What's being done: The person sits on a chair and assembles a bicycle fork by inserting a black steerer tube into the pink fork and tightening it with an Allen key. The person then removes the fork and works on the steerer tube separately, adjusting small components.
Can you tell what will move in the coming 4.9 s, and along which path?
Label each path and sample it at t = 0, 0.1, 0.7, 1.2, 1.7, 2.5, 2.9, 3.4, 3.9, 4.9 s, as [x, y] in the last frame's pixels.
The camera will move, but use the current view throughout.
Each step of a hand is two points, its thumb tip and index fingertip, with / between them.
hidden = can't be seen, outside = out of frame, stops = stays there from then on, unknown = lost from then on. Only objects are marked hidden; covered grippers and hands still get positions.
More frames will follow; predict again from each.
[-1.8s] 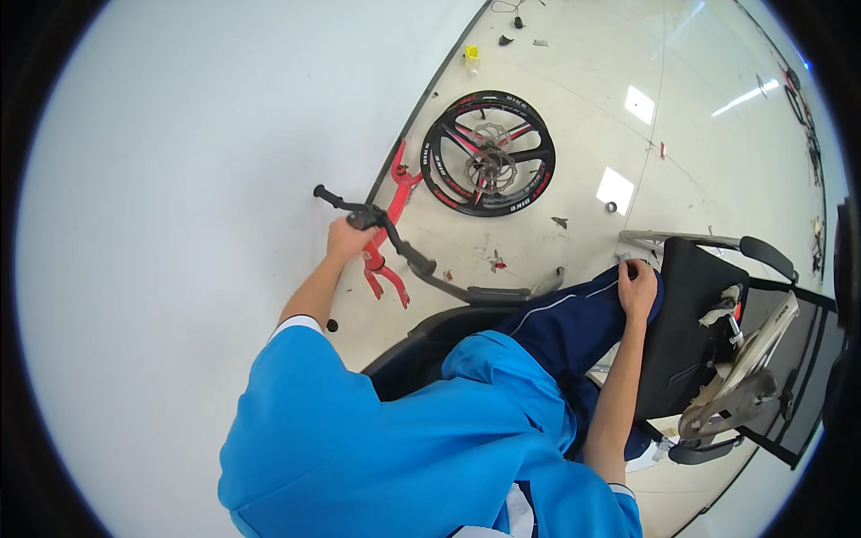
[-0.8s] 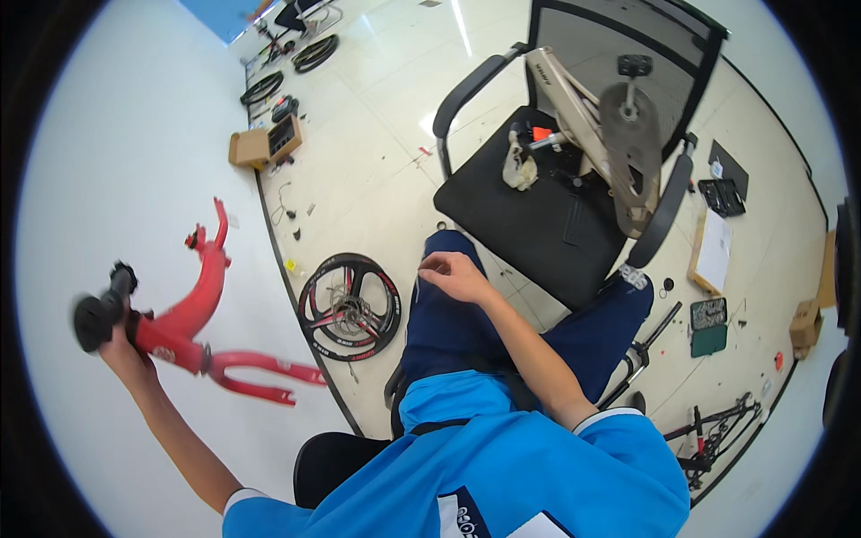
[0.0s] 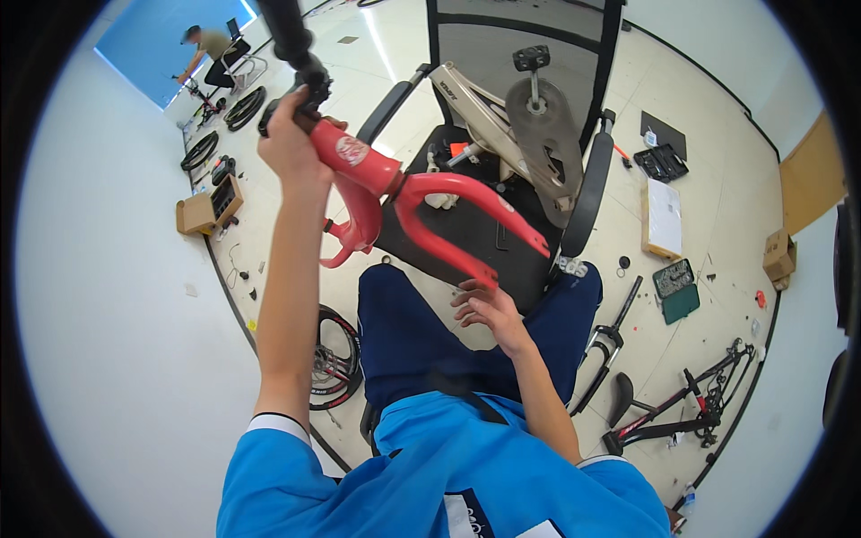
pink bicycle frame with fork and black handlebar: [361, 182] [383, 175] [472, 166] [473, 176] [477, 183] [446, 171] [451, 166] [451, 170] [413, 197] [418, 195]
black Allen key: [499, 237] [499, 237] [499, 237] [499, 237] [499, 237] [499, 237] [473, 238] [473, 268] [480, 51] [349, 87]
black stem cap with bolt: [268, 124] [301, 123] [443, 113] [449, 126] [445, 127] [417, 118] [421, 118] [418, 123] [422, 131] [444, 128]
left hand: [300, 91]/[306, 100] [333, 91]/[339, 97] [471, 94]/[467, 101] [478, 111]/[472, 113] [480, 130]/[471, 127] [452, 132]/[444, 111] [459, 135]/[451, 121] [435, 114]/[440, 112] [435, 117]/[429, 130] [454, 122]/[440, 111]
right hand: [473, 300]/[463, 287] [484, 293]/[477, 287] [491, 275]/[491, 267] [484, 297]/[485, 281] [492, 292]/[499, 273] [515, 302]/[519, 289] [478, 277]/[486, 259] [519, 291]/[514, 285] [485, 67]/[493, 70] [365, 92]/[384, 104]

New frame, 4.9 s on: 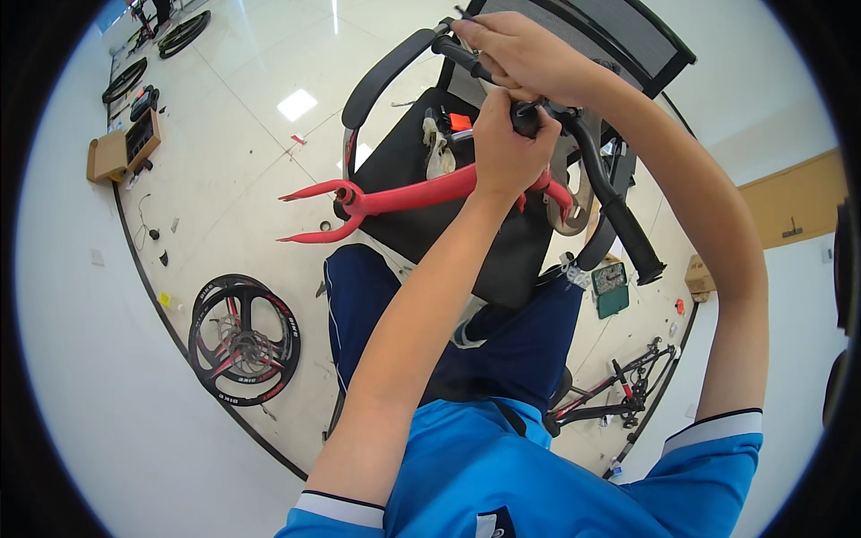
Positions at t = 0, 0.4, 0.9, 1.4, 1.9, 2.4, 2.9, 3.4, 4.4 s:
black Allen key: [465, 17] [419, 67] [411, 70] [415, 71] [461, 29] [380, 118] [447, 33] [418, 66] [419, 101]
left hand: [540, 113]/[528, 94] [550, 115]/[543, 107] [549, 109]/[536, 109] [545, 106]/[538, 98] [552, 112]/[532, 111] [548, 116]/[548, 113] [541, 106]/[540, 111] [544, 111]/[542, 108] [555, 114]/[542, 99]
right hand: [457, 32]/[470, 57] [428, 86]/[440, 82] [407, 75]/[461, 80] [412, 74]/[460, 78] [443, 35]/[465, 58] [388, 125]/[408, 134] [442, 38]/[484, 60] [419, 74]/[456, 93] [422, 110]/[461, 122]

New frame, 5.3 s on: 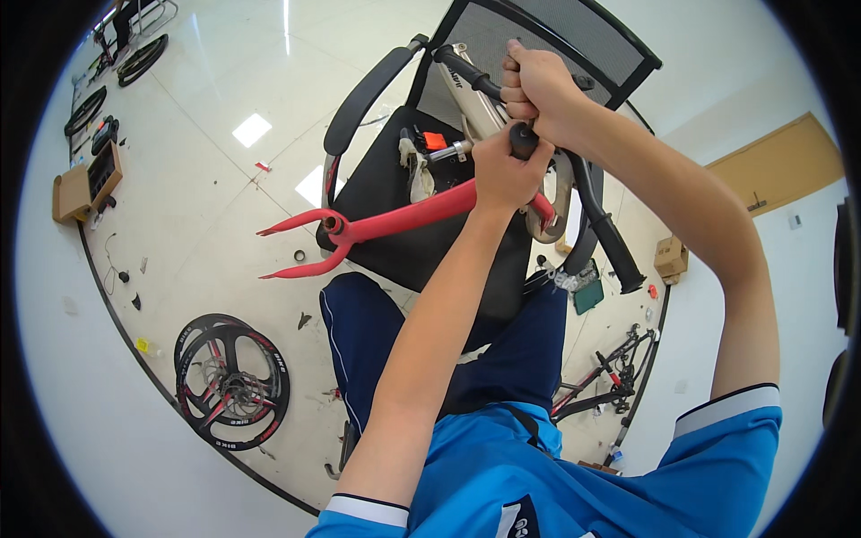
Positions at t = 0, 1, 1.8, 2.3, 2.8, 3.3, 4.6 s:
pink bicycle frame with fork and black handlebar: [461, 198] [461, 201] [481, 205] [493, 207] [473, 218] [471, 203] [448, 220]
black Allen key: [515, 43] [463, 63] [463, 51] [457, 56] [454, 209] hidden [559, 194]
black stem cap with bolt: [523, 134] [522, 138] [527, 169] [551, 161] hidden hidden [487, 144]
left hand: [552, 138]/[530, 144] [544, 134]/[529, 149] [521, 198]/[511, 186] [523, 203]/[518, 188] [530, 198]/[528, 187] [514, 208]/[510, 201] [511, 133]/[495, 140]
right hand: [509, 40]/[510, 62] [456, 57]/[477, 81] [467, 55]/[490, 82] [459, 60]/[476, 76] [460, 217]/[496, 197] [493, 217]/[527, 178] [564, 216]/[548, 192]

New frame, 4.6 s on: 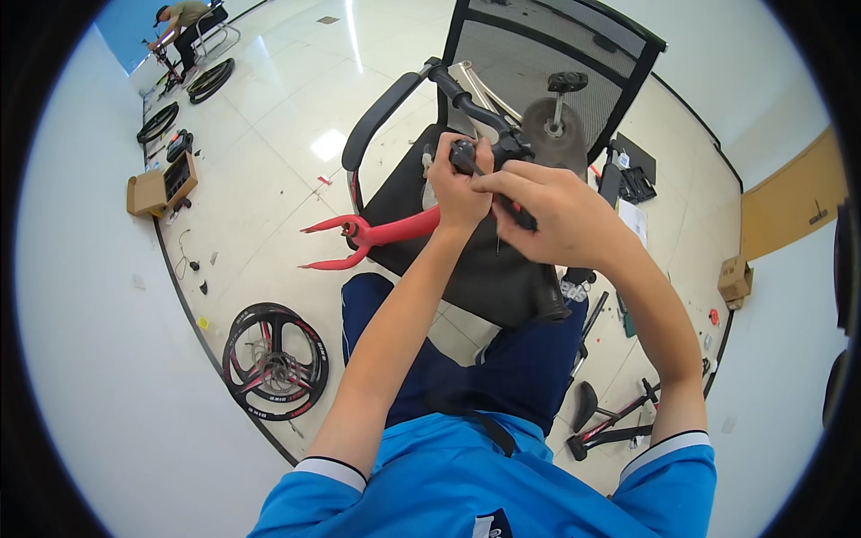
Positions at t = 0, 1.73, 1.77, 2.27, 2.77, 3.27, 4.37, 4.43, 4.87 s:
pink bicycle frame with fork and black handlebar: [428, 222] [445, 216] [448, 217] [450, 224] [451, 226] [451, 235] [456, 204] stops
black Allen key: [492, 188] [427, 89] [428, 89] [408, 100] [417, 113] [400, 152] [417, 77] [412, 74] [414, 65]
black stem cap with bolt: [461, 152] [451, 110] [452, 111] [447, 141] [452, 150] [448, 178] [451, 123] [451, 123] [453, 110]
left hand: [483, 139]/[471, 148] [425, 121]/[423, 90] [427, 118]/[427, 87] [428, 121]/[417, 103] [438, 133]/[426, 100] [435, 159]/[429, 126] [425, 91]/[426, 69] [426, 90]/[421, 70] [436, 85]/[426, 63]
right hand: [505, 210]/[476, 187] [450, 135]/[451, 132] [449, 135]/[448, 132] [449, 152]/[444, 138] [454, 163]/[442, 144] [455, 192]/[445, 171] [444, 123]/[443, 118] [443, 124]/[444, 115] [447, 115]/[447, 103]

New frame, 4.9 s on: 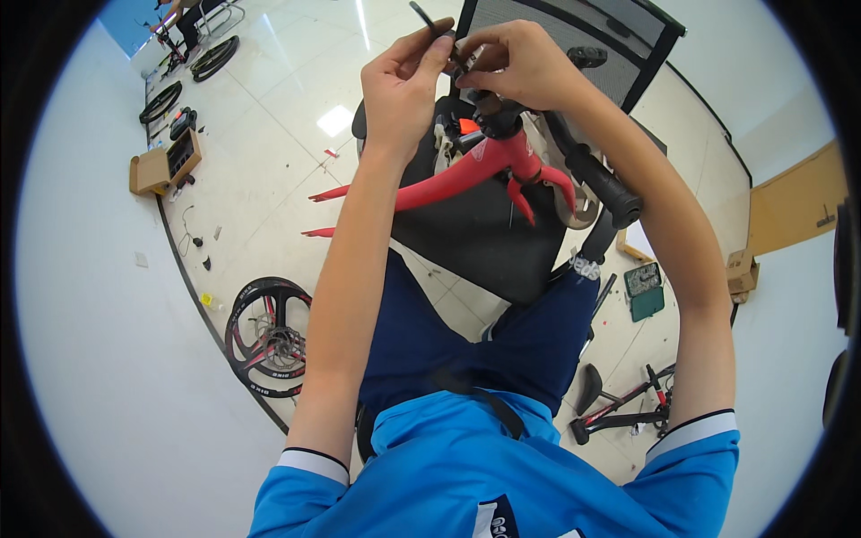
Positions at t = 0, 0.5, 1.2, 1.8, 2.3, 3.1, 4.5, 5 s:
left hand: [455, 47]/[444, 26] [448, 40]/[437, 24] [452, 45]/[431, 29] [451, 34]/[432, 21] [445, 33]/[444, 23] [452, 40]/[439, 27] [451, 29]/[445, 6] [451, 28]/[447, 9]

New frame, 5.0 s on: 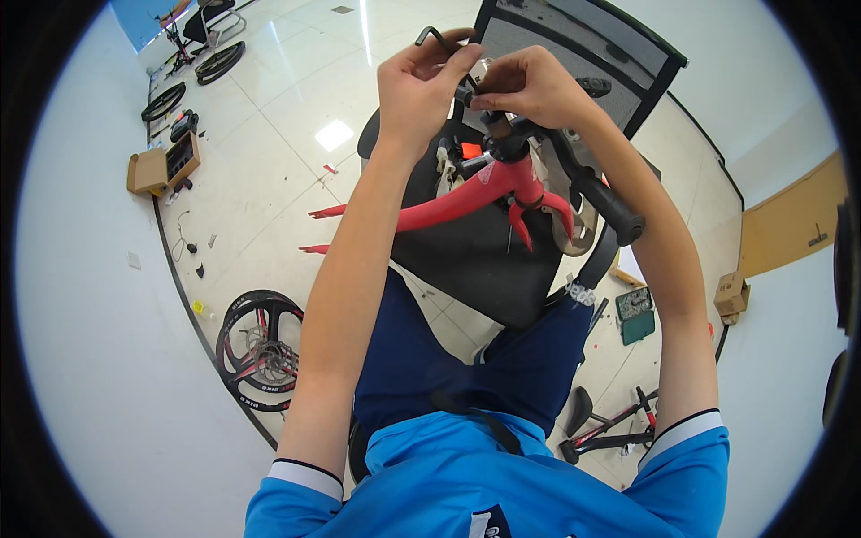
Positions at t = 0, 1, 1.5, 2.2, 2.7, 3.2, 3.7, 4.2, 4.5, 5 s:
black Allen key: [444, 43] [455, 45] [451, 40] [437, 45] [362, 57] [451, 166] [447, 174] [445, 172] [446, 176] [452, 160]
black stem cap with bolt: [486, 97] [485, 97] [484, 95] [482, 95] [485, 98] [495, 76] [565, 299] [513, 249] [510, 238] [510, 238]
left hand: [470, 55]/[466, 35] [471, 68]/[471, 47] [472, 60]/[462, 38] [463, 57]/[462, 42] [392, 59]/[399, 63] [456, 163]/[455, 166] [449, 173]/[446, 177] [445, 173]/[444, 175] [446, 179]/[443, 182] [464, 156]/[468, 161]
right hand: [480, 104]/[481, 94] [477, 105]/[476, 100] [471, 99]/[465, 91] [475, 103]/[465, 95] [486, 105]/[478, 95] [499, 72]/[494, 62] [569, 309]/[569, 297] [504, 256]/[512, 245] [494, 243]/[497, 236] [516, 168]/[550, 118]

